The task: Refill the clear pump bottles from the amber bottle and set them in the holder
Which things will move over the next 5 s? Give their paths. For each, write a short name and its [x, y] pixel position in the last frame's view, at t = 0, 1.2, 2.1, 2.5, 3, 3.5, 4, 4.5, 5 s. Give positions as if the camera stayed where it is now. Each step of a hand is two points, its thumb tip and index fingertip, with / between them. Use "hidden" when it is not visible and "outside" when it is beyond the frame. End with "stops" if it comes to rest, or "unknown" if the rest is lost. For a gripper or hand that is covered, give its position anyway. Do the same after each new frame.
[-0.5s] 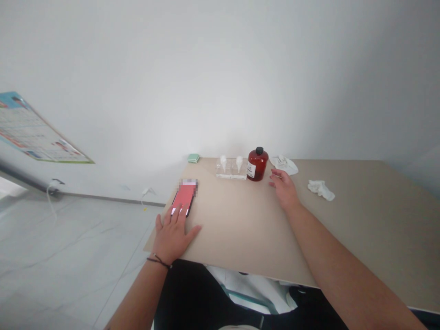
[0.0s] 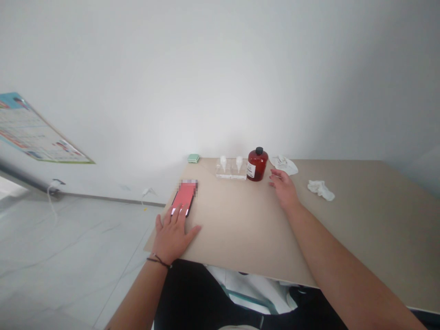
left hand: [196, 225]/[185, 206] [196, 225]/[185, 204] [187, 210]/[174, 192] [192, 200]/[182, 188] [190, 224]/[182, 206] [191, 221]/[180, 205] [194, 221]/[189, 202] stops

